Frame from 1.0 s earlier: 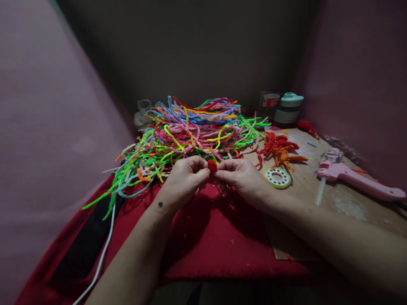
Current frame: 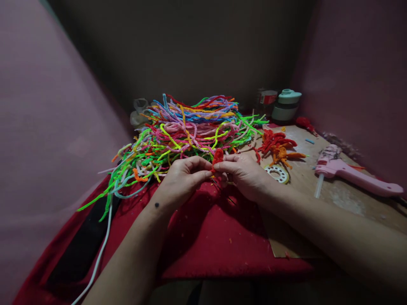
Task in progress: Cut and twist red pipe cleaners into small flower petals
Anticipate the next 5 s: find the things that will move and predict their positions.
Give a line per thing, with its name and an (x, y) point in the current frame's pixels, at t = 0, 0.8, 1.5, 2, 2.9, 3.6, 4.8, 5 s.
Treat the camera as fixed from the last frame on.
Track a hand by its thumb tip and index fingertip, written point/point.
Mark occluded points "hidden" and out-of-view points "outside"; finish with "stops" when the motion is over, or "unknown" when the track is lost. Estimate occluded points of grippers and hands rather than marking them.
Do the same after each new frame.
red pipe cleaner petal: (218, 158) (220, 155) (218, 154) (217, 155) (221, 151) (214, 161) (209, 167) (208, 167)
left hand: (215, 174)/(215, 172) (212, 164)/(211, 175) (215, 173)/(210, 176) (213, 169)/(209, 173) (222, 174)/(216, 175) (208, 160)/(207, 166) (211, 172)/(208, 172) (211, 174)/(211, 167)
right hand: (214, 169)/(221, 171) (215, 164)/(219, 168) (213, 165)/(213, 165) (213, 165)/(215, 168) (216, 161)/(218, 165) (210, 171)/(215, 177) (212, 173)/(215, 174) (211, 174)/(214, 174)

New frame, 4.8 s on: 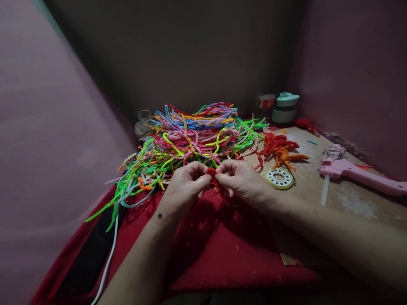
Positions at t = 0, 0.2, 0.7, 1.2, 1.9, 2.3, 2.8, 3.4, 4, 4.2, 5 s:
red pipe cleaner petal: (212, 173) (211, 173) (208, 171) (207, 175) (208, 174) (211, 177) (210, 181) (211, 179) (211, 179) (210, 178) (210, 171)
left hand: (213, 177)/(211, 178) (214, 179)/(214, 173) (211, 177)/(211, 175) (210, 185)/(209, 179) (212, 182)/(211, 176) (209, 170)/(210, 174) (205, 176)/(208, 169) (209, 169)/(209, 178) (208, 168)/(207, 177) (208, 165)/(207, 178) (216, 174)/(215, 179)
right hand: (215, 179)/(218, 180) (214, 180)/(217, 179) (212, 179)/(218, 184) (213, 181)/(215, 187) (211, 184)/(216, 188) (211, 184)/(217, 190) (211, 190)/(217, 193) (210, 187)/(222, 194) (214, 192)/(219, 196) (215, 191)/(219, 195) (215, 187)/(217, 191)

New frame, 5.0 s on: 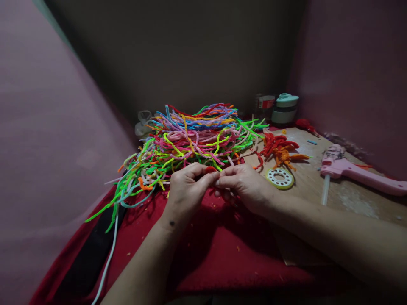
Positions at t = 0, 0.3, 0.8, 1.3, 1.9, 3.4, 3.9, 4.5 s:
red pipe cleaner petal: (211, 170) (213, 180) (217, 163) (217, 164) (221, 162) (223, 160) (232, 150) (232, 152)
red-handled scissors: (205, 183) (205, 183) (205, 183) (205, 183) (205, 183) (205, 183) (189, 182) (197, 184)
left hand: (216, 174)/(215, 178) (211, 171)/(211, 177) (211, 164)/(208, 169) (219, 174)/(215, 172) (211, 170)/(208, 163) (193, 194)/(194, 191) (189, 191)/(193, 181) (191, 193)/(196, 182)
right hand: (216, 186)/(217, 190) (213, 190)/(219, 196) (217, 169)/(221, 179) (216, 175)/(218, 178) (215, 173)/(217, 177) (219, 173)/(223, 175) (226, 160)/(228, 158) (225, 162)/(226, 160)

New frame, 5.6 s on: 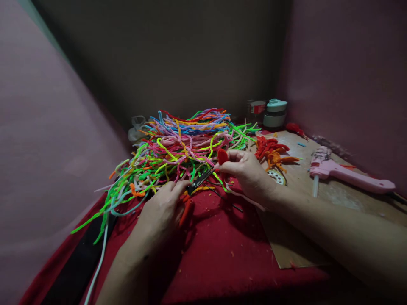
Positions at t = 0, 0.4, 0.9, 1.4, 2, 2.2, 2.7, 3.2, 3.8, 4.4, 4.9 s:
red pipe cleaner petal: (223, 158) (222, 157) (222, 157) (222, 158) (223, 157) (222, 157) (222, 158) (223, 158) (223, 160) (219, 160) (207, 178)
red-handled scissors: (191, 189) (191, 189) (191, 190) (191, 189) (191, 188) (192, 188) (192, 188) (193, 186) (197, 186) (180, 175) (179, 177)
left hand: (185, 199)/(190, 186) (186, 198)/(191, 185) (185, 198)/(190, 185) (184, 198)/(190, 183) (179, 197)/(188, 182) (180, 197)/(189, 183) (179, 197)/(188, 182) (185, 196)/(192, 183) (192, 198)/(196, 183) (192, 189)/(187, 174) (201, 192)/(191, 172)
right hand: (218, 169)/(221, 168) (218, 168)/(222, 168) (218, 169)/(222, 169) (219, 169)/(223, 168) (220, 170)/(222, 168) (219, 170)/(223, 168) (218, 170)/(223, 168) (219, 169)/(222, 167) (219, 170)/(224, 170) (213, 170)/(220, 173) (202, 193)/(208, 192)

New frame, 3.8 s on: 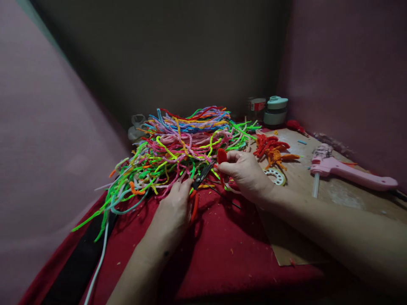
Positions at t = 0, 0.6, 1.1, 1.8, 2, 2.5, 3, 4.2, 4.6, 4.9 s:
red pipe cleaner petal: (222, 158) (218, 158) (206, 176) (208, 180) (209, 179) (217, 160) (214, 164) (212, 170) (216, 166) (213, 166)
red-handled scissors: (196, 184) (179, 173) (179, 173) (179, 174) (180, 173) (197, 188) (199, 192) stops
left hand: (191, 196)/(195, 181) (191, 187)/(187, 172) (199, 190)/(190, 170) (197, 191)/(191, 173) (198, 191)/(193, 175) (192, 200)/(196, 192) (209, 182)/(206, 177) (207, 187)/(205, 193) (208, 187)/(207, 195) (198, 183)/(201, 180)
right hand: (218, 168)/(223, 168) (212, 168)/(219, 170) (201, 190)/(207, 190) (203, 195)/(206, 196) (202, 196)/(206, 197) (209, 171)/(213, 173) (208, 175)/(212, 179) (208, 181)/(209, 186) (210, 180)/(217, 183) (204, 177)/(213, 183)

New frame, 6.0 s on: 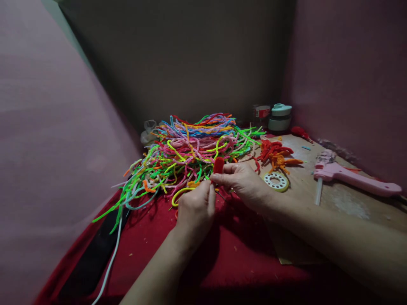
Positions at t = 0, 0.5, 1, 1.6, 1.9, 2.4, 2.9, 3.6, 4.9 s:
red pipe cleaner petal: (219, 167) (208, 176) (198, 176) (196, 174) (193, 173) (198, 175) (213, 181) (211, 174) (216, 169)
left hand: (215, 186)/(216, 201) (212, 181)/(212, 180) (211, 181)/(209, 190) (210, 180)/(207, 189) (207, 178)/(207, 182) (209, 182)/(204, 196) (219, 192)/(213, 207) (216, 191)/(210, 206) (214, 187)/(214, 193)
right hand: (211, 179)/(214, 182) (206, 193)/(213, 201) (208, 199)/(212, 208) (206, 193)/(213, 201) (209, 194)/(210, 196) (206, 185)/(208, 185) (211, 182)/(210, 185) (208, 183)/(214, 189) (209, 182)/(212, 183)

